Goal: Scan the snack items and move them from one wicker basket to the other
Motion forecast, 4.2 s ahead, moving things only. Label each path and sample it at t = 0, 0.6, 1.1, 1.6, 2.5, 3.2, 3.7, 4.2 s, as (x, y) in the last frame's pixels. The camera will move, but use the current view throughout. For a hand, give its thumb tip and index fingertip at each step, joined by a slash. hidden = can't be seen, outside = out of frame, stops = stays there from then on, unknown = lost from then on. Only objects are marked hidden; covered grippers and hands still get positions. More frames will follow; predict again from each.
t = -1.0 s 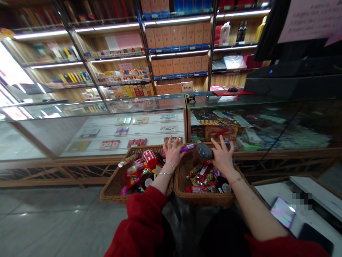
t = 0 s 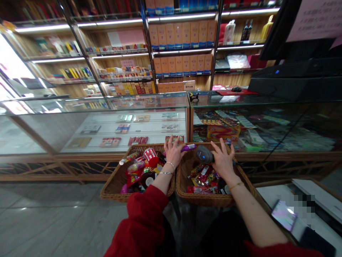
gray barcode scanner: (206, 154) (205, 154) (206, 154) (206, 151) (191, 151) (190, 153) (199, 150) (211, 150)
purple snack stick: (188, 148) (189, 148) (188, 148) (188, 146) (164, 151) (131, 162) hidden hidden
right hand: (214, 160)/(209, 156) (214, 159)/(209, 156) (215, 159)/(209, 154) (215, 157)/(209, 151) (202, 156)/(196, 151) (199, 156)/(195, 152) (207, 156)/(203, 149) (221, 156)/(216, 150)

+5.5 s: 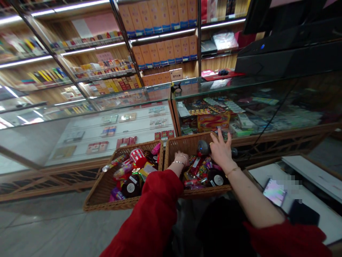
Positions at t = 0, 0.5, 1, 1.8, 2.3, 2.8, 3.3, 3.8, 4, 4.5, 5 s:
gray barcode scanner: (204, 147) (203, 147) (204, 144) (199, 142) (193, 147) stops
right hand: (212, 148)/(210, 146) (213, 148)/(210, 146) (214, 148)/(210, 144) (209, 148)/(204, 143) (202, 152)/(197, 147) stops

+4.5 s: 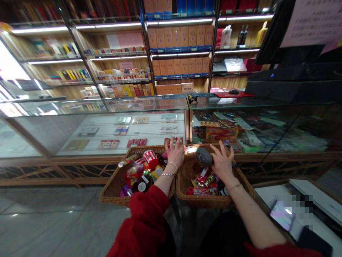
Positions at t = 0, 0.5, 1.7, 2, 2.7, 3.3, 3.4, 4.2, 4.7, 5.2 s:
gray barcode scanner: (205, 156) (205, 157) (200, 152) (195, 151) (195, 152) (196, 152) (198, 152) (210, 151) (216, 152) (219, 154)
clear-wrapped brown snack stick: (191, 149) (190, 149) (181, 147) (169, 149) (160, 159) hidden hidden hidden hidden hidden
left hand: (184, 153)/(184, 147) (185, 153)/(185, 146) (175, 151)/(176, 144) (163, 153)/(165, 146) (161, 160)/(163, 146) (170, 158)/(166, 145) (172, 158)/(168, 145) (190, 160)/(185, 144) (201, 164)/(195, 147) (207, 171)/(204, 153)
right hand: (214, 161)/(209, 157) (214, 161)/(209, 157) (209, 158)/(203, 151) (203, 157)/(198, 150) (204, 157)/(200, 151) (205, 158)/(201, 152) (206, 157)/(201, 152) (219, 157)/(215, 152) (226, 159)/(221, 153) (228, 158)/(224, 154)

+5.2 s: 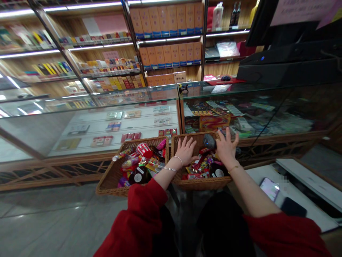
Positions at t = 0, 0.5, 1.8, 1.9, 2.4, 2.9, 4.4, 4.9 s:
gray barcode scanner: (210, 141) (213, 141) (214, 141) (214, 141) (213, 141) (213, 140) (195, 144) (194, 146)
round black snack pack with white label: (218, 171) (218, 171) (218, 171) (218, 171) (218, 170) (217, 169) (184, 140) (184, 140)
left hand: (200, 158)/(196, 142) (203, 166)/(211, 155) (217, 178)/(221, 163) (217, 179)/(221, 163) (219, 179)/(220, 163) (218, 180)/(217, 161) (184, 148)/(181, 132) (182, 148)/(181, 133)
right hand: (219, 144)/(215, 142) (221, 146)/(218, 141) (220, 146)/(218, 141) (220, 146)/(218, 141) (220, 146)/(217, 141) (219, 147)/(217, 142) (203, 149)/(197, 143) (203, 150)/(198, 146)

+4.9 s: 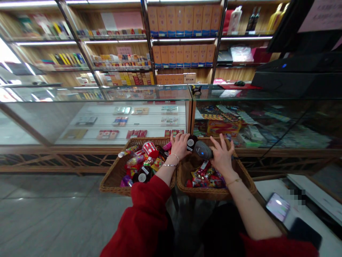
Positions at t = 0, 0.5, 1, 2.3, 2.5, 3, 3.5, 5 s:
gray barcode scanner: (204, 150) (203, 150) (203, 151) (201, 144) (196, 140) (189, 142) (191, 142) (213, 142)
round black snack pack with white label: (191, 143) (191, 144) (191, 143) (187, 141) (179, 140) (163, 140) hidden (158, 145)
left hand: (190, 151)/(190, 135) (190, 152)/(191, 136) (190, 152)/(191, 136) (187, 150)/(184, 133) (180, 149)/(176, 133) (166, 147)/(157, 134) (167, 149)/(156, 133) (204, 154)/(196, 132)
right hand: (212, 155)/(207, 150) (213, 156)/(207, 151) (212, 155)/(207, 151) (210, 150)/(205, 144) (205, 147)/(200, 141) (197, 147)/(193, 142) (199, 147)/(195, 141) (222, 148)/(218, 142)

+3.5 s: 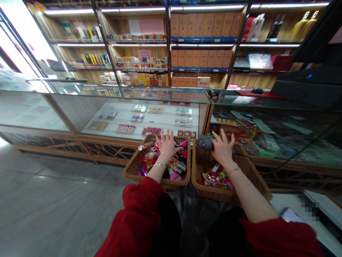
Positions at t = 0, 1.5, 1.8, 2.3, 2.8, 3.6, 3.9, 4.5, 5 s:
gray barcode scanner: (206, 143) (227, 145) (228, 147) (230, 151) (230, 151) (230, 151) (229, 150) (226, 149) (217, 147)
red snack stick: hidden (213, 167) (213, 167) (213, 167) (213, 167) (212, 164) (213, 161) (204, 143) (202, 142)
left hand: (182, 146)/(172, 131) (218, 155)/(211, 133) (221, 159)/(215, 138) (217, 165)/(213, 149) (218, 169)/(213, 163) (211, 170)/(210, 166) (210, 159)/(210, 158) (200, 145)/(202, 139) (196, 145)/(200, 138)
right hand: (213, 148)/(209, 142) (236, 151)/(232, 146) (239, 153)/(234, 149) (241, 154)/(236, 151) (240, 153)/(236, 152) (241, 153)/(236, 151) (240, 153)/(236, 151) (235, 155)/(231, 149) (225, 154)/(221, 149)

